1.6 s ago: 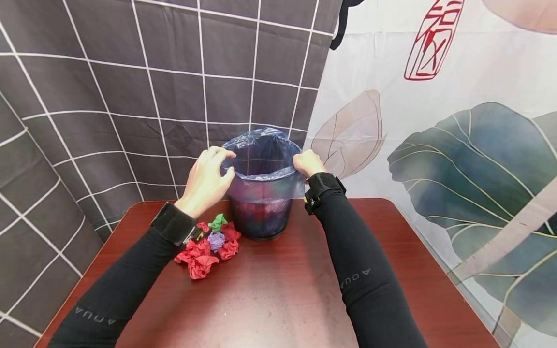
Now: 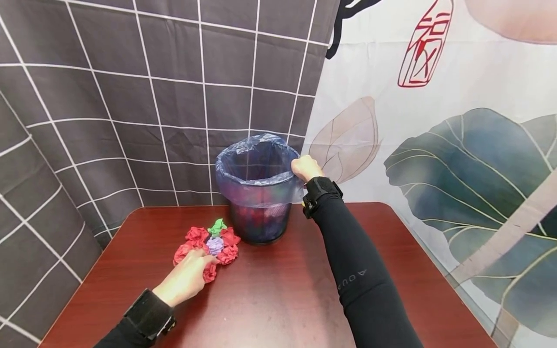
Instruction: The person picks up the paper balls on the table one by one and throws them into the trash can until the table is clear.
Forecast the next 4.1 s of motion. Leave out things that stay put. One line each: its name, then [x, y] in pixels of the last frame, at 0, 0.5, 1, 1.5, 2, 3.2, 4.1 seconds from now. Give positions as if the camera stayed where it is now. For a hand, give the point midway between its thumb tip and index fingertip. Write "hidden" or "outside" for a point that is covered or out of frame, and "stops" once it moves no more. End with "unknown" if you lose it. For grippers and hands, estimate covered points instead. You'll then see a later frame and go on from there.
red crumpled paper ball: [210, 273] [213, 277] [222, 257] [221, 208] [227, 164] hidden hidden
left hand: [214, 274] [219, 281] [228, 262] [225, 208] [232, 164] [230, 168] [241, 237]

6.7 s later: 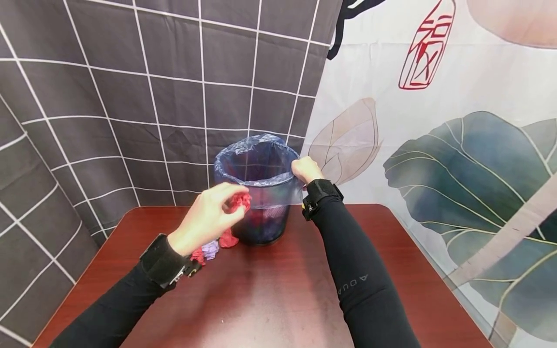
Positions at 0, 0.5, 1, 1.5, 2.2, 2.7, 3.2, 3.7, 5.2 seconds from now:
red crumpled paper ball: [238, 202] [254, 162] hidden hidden hidden hidden hidden hidden hidden
red crumpled paper ball: [198, 257] [198, 257] [198, 257] [198, 257] [198, 257] [198, 257] [200, 252] [202, 252] [217, 210]
left hand: [249, 199] [263, 158] [271, 161] [251, 174] [216, 195] [202, 224] [205, 249] [205, 253] [221, 210]

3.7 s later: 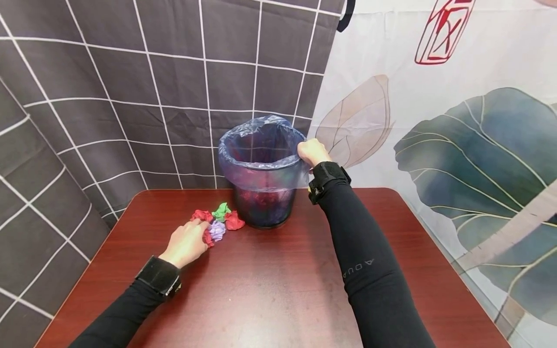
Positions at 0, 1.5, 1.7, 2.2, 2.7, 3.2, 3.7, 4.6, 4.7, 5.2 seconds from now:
red crumpled paper ball: [206, 237] [218, 197] [222, 176] [234, 147] hidden hidden hidden hidden hidden hidden
left hand: [212, 237] [225, 195] [230, 174] [241, 143] [239, 146] [222, 179] [223, 216] [226, 233] [226, 233] [230, 229]

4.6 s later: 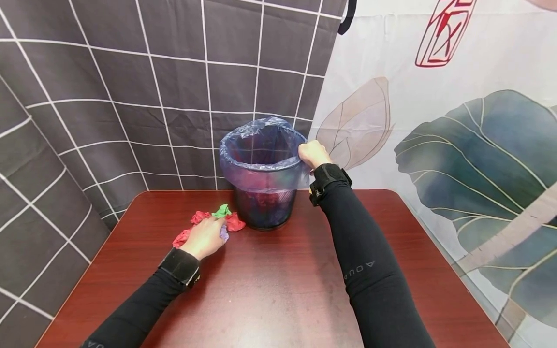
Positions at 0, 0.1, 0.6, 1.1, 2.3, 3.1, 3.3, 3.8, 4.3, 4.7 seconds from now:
purple crumpled paper ball: [224, 233] [225, 234] [227, 227] [232, 210] [264, 152] hidden hidden hidden hidden hidden
left hand: [227, 234] [227, 234] [231, 229] [237, 209] [266, 150] [252, 158] [238, 167] [232, 205] [239, 220] [241, 226]

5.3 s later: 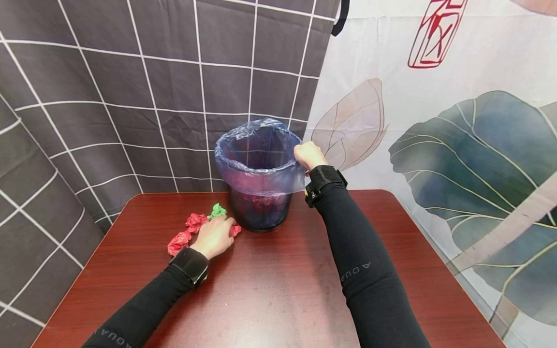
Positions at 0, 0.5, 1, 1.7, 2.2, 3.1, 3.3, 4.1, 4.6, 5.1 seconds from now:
red crumpled paper ball: [234, 230] [232, 220] [230, 194] [249, 151] hidden hidden hidden hidden hidden hidden
left hand: [235, 233] [236, 222] [236, 195] [254, 150] [266, 151] [213, 179] [202, 192] [201, 212] [202, 225] [204, 225]

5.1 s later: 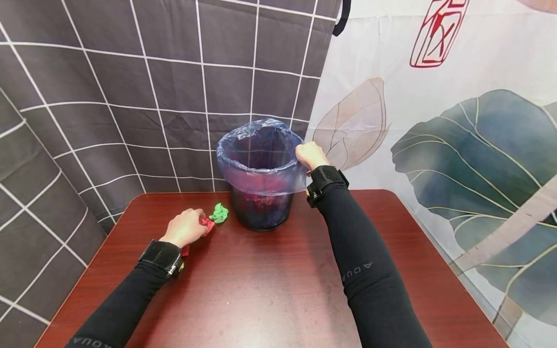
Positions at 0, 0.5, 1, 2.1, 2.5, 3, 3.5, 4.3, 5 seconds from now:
red crumpled paper ball: [206, 224] [205, 203] [204, 165] [231, 148] [251, 167] stops
red crumpled paper ball: [185, 250] [185, 250] [185, 250] [185, 250] [185, 250] [185, 250] [185, 250] [188, 246] [188, 235]
left hand: [207, 224] [208, 203] [208, 164] [228, 142] [223, 149] [203, 193] [198, 233] [193, 250] [200, 236]

